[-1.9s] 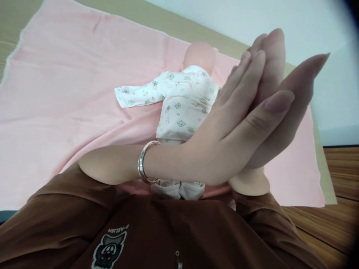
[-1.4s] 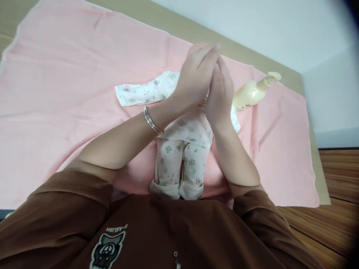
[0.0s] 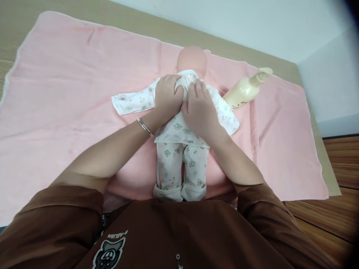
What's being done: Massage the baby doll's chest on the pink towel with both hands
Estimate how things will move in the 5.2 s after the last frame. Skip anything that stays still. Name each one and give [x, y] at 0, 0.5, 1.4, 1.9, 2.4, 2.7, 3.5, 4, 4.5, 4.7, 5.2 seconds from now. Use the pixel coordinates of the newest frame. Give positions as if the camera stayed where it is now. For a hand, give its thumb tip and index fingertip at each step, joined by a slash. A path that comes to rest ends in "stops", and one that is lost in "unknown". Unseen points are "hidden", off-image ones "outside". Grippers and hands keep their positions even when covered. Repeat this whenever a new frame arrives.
left hand: [183, 84]/[183, 81] [184, 83]/[184, 81] [183, 86]/[183, 89] [184, 91]/[181, 96] [185, 87]/[182, 90] [187, 92]/[182, 99] [186, 90]/[180, 94] [186, 87]/[182, 86] [187, 88]/[184, 85] [186, 87]/[182, 86] [188, 95]/[185, 100]
right hand: [185, 100]/[190, 82] [187, 101]/[189, 82] [189, 100]/[193, 82] [193, 84]/[198, 89] [191, 88]/[195, 94] [191, 87]/[196, 90] [188, 91]/[194, 88] [190, 85]/[196, 88] stops

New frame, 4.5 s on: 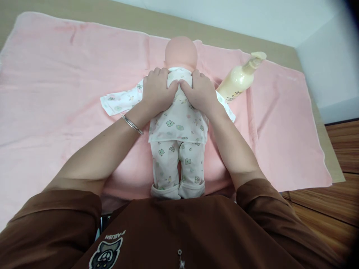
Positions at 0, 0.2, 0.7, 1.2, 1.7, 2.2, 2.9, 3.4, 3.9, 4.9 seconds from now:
left hand: [178, 82]/[176, 80] [177, 82]/[174, 81] [179, 90]/[176, 95] [174, 83]/[169, 86] [172, 91]/[172, 96] [171, 81]/[171, 87] unknown
right hand: [181, 79]/[188, 82] [180, 79]/[188, 82] [180, 79]/[189, 83] [179, 87]/[183, 86] [186, 75]/[190, 83] [180, 84]/[182, 84] [181, 85]/[182, 90] [182, 81]/[187, 81] [180, 78]/[188, 83] [180, 78]/[189, 82]

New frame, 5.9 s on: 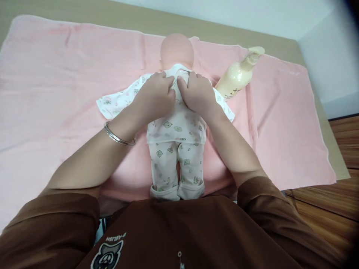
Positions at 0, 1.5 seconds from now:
left hand: [179, 90]/[167, 93] [176, 79]/[171, 77]

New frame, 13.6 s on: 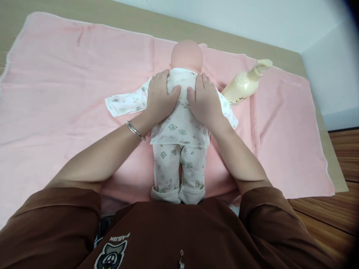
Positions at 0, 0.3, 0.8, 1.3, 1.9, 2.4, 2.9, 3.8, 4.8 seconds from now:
left hand: [183, 84]/[174, 76] [186, 88]/[178, 84] [185, 79]/[172, 88] [186, 88]/[181, 89] [190, 93]/[187, 83] [184, 88]/[177, 78] [183, 88]/[178, 81] unknown
right hand: [190, 90]/[198, 76] [192, 90]/[191, 81] [181, 103]/[181, 84] [188, 96]/[192, 79] [191, 89]/[196, 76] [187, 85]/[191, 88] [186, 85]/[193, 87] [185, 97]/[191, 80] [191, 86]/[195, 85]

